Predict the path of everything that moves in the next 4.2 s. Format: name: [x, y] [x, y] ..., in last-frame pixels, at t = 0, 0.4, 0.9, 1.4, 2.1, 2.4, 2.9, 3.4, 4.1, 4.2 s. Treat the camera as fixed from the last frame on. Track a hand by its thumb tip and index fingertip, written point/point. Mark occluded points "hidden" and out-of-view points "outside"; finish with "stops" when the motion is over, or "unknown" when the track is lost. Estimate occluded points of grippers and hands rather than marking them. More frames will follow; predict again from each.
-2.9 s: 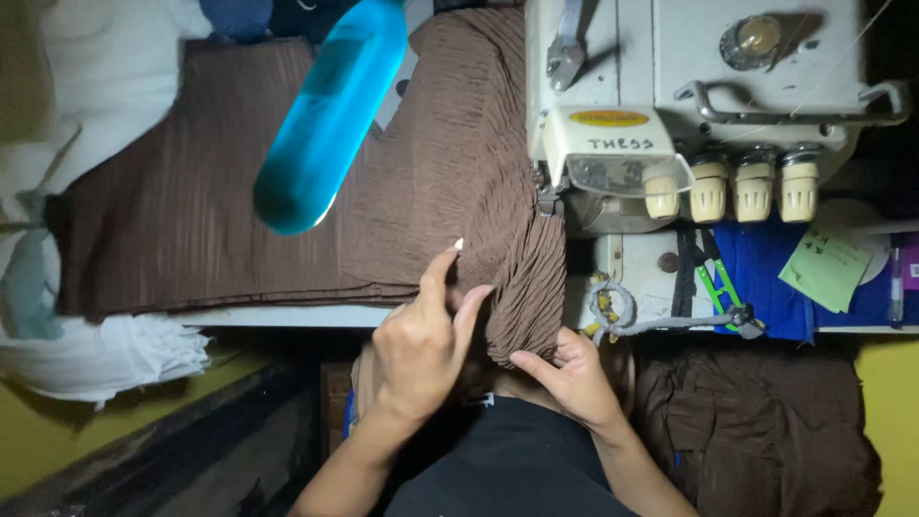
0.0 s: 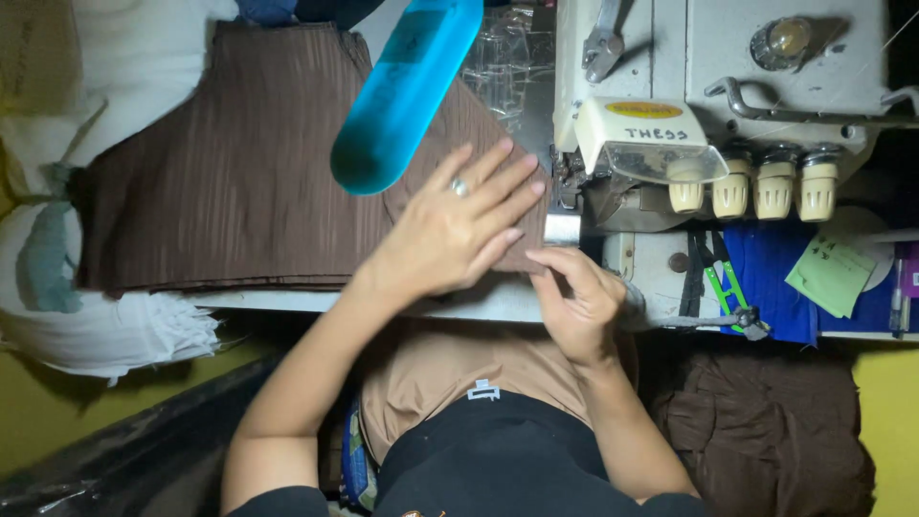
brown pleated fabric top: [467, 180] [458, 170] [479, 203] [420, 173] [410, 192] [412, 178] [410, 181] [431, 244] [426, 200] [428, 200]
left hand: [522, 235]/[542, 188] [555, 260]/[576, 215] [530, 164]/[497, 132] unknown
right hand: [531, 262]/[527, 256] [570, 294]/[577, 262] [539, 269]/[536, 253] [532, 271]/[560, 275] [539, 281]/[551, 262] [548, 279]/[555, 262] [572, 281]/[560, 256] [504, 285]/[509, 279] [553, 302]/[547, 314] [559, 299]/[548, 311]

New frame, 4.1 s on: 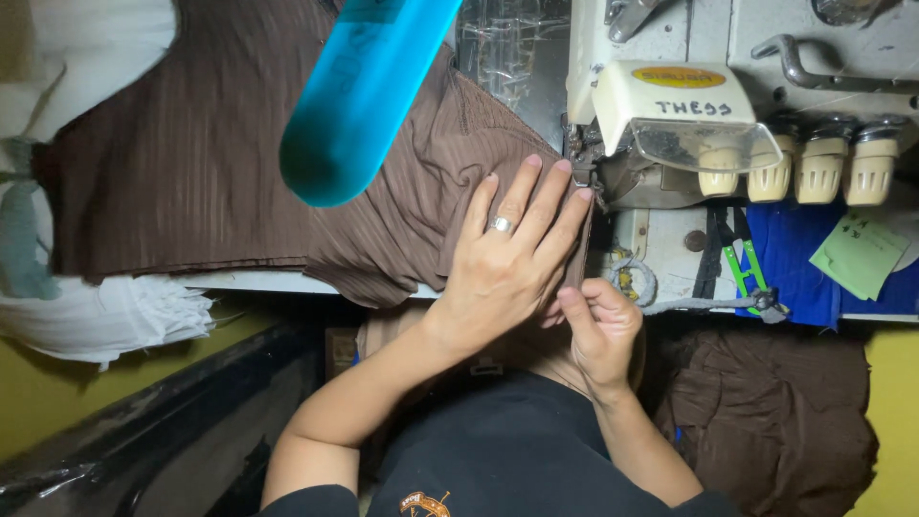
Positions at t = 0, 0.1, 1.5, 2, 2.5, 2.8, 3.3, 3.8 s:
brown pleated fabric top: [424, 180] [426, 180] [351, 175] [332, 164] [269, 89] [219, 133] [207, 136] [495, 296]
green thread snips: [742, 261] [742, 261] [725, 296] [556, 192] [762, 284] [748, 267] [757, 261] [757, 261]
left hand: [564, 242]/[589, 193] [563, 241]/[589, 190] [485, 51]/[446, 76] [450, 119]/[430, 138] [58, 112]/outside outside [393, 222]/[398, 218] [539, 142]/[530, 124]
right hand: [562, 289]/[555, 301] [568, 286]/[556, 299] [715, 318]/[748, 288] [561, 203]/[558, 186] [747, 291]/[774, 274] [728, 275]/[774, 260] [517, 337]/[466, 232] [532, 353]/[518, 331]

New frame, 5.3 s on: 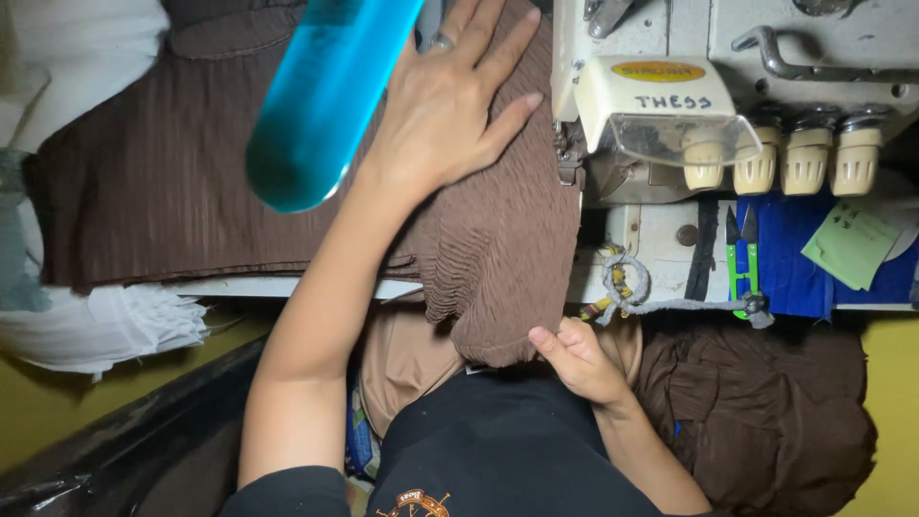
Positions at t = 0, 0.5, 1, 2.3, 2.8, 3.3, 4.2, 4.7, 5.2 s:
brown pleated fabric top: [495, 215] [484, 179] [502, 201] [500, 188] [490, 150] [504, 131] [444, 162] [501, 207] [403, 154]
right hand: [536, 333]/[546, 354] [561, 297]/[542, 275] [535, 323]/[519, 312] [544, 300]/[581, 259] [546, 258]/[554, 221] [533, 255]/[537, 237] [560, 279]/[553, 261] [544, 262]/[549, 273] [540, 254]/[559, 255]

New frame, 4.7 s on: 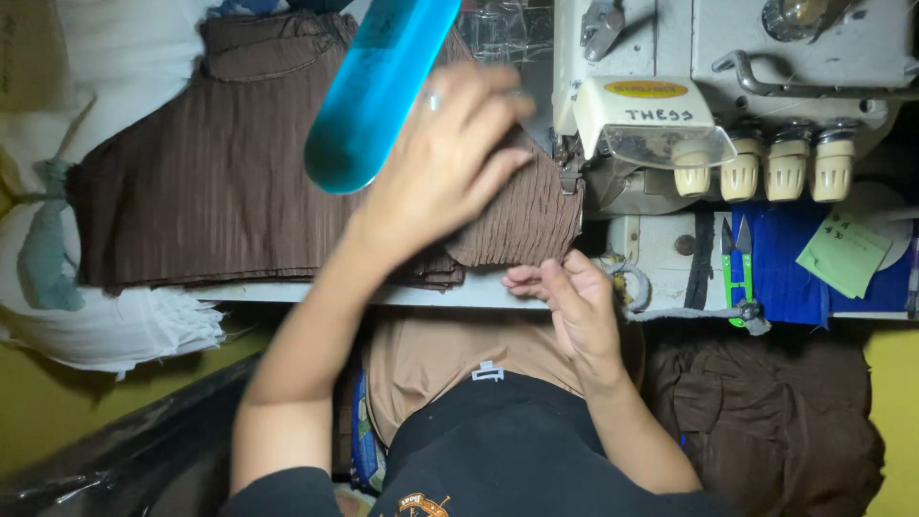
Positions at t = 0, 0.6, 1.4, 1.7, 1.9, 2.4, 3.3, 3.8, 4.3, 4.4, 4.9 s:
brown pleated fabric top: [503, 208] [412, 161] [419, 160] [428, 166] [424, 171] [424, 173] [424, 164] [440, 177] [433, 136] [428, 121] [475, 108]
right hand: [544, 262]/[549, 273] [540, 255]/[558, 256] [545, 272]/[558, 248] [549, 274]/[556, 255] [592, 273]/[559, 245] [564, 267]/[552, 249] [527, 275]/[515, 273] [578, 277]/[558, 291] [578, 214]/[563, 254] [594, 223]/[576, 257] [727, 286]/[759, 259]

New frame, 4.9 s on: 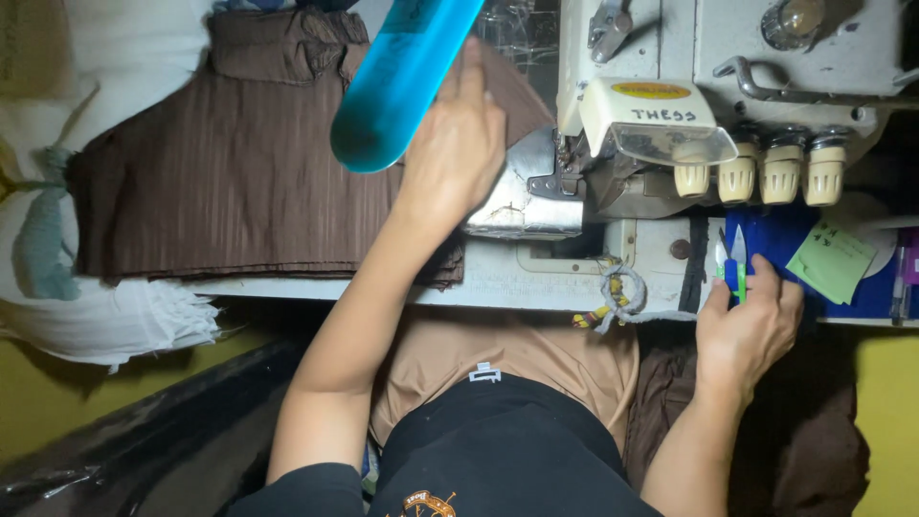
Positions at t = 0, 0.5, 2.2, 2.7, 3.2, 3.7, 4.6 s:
brown pleated fabric top: [488, 101] [467, 115] [592, 377] [525, 329] [412, 397] [192, 83] [276, 153]
green thread snips: [732, 267] [613, 253] hidden [732, 264] stops
left hand: [491, 99]/[471, 46] [484, 160]/[490, 128] [445, 389]/[432, 371] [328, 373]/[348, 315] [122, 427]/[157, 374] outside [348, 287]/[381, 268]
right hand: [725, 284]/[756, 258] [599, 279]/[645, 237] outside/[918, 218] [756, 294]/[746, 295] [665, 371]/[669, 356] [496, 176]/[460, 173] [599, 339]/[597, 336]

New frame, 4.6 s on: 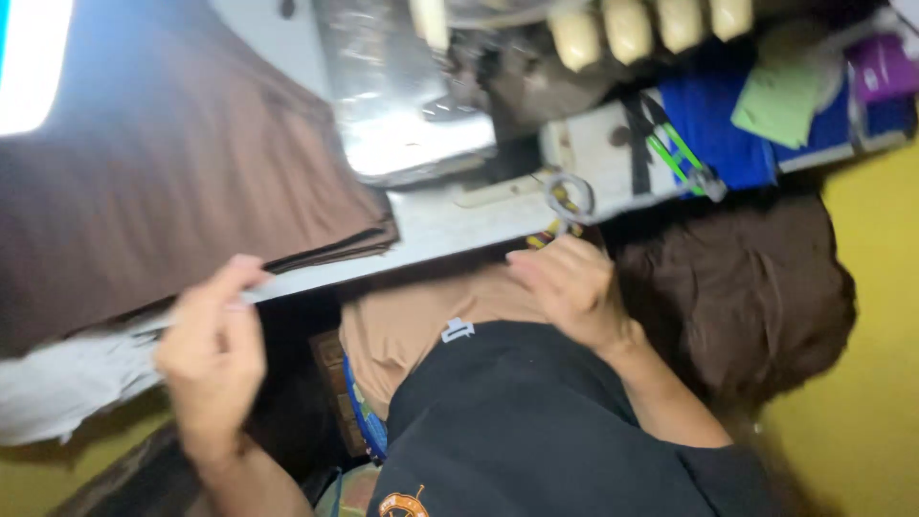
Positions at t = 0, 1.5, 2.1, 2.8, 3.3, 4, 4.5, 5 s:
brown pleated fabric top: hidden [716, 299] [469, 331] [394, 195] [412, 187] [399, 163] [371, 120] [372, 108]
left hand: [228, 299]/[257, 268] [707, 312]/[712, 292] [398, 385]/[368, 381] [408, 168]/[387, 116] [416, 134]/[404, 73] [366, 22]/outside unknown
right hand: [515, 263]/[513, 260] [744, 277]/[726, 263] [551, 329]/[558, 331] [479, 322]/[496, 324] [482, 316]/[481, 319] [479, 279]/[515, 289] [481, 201]/[461, 201] [458, 211]/[460, 224]

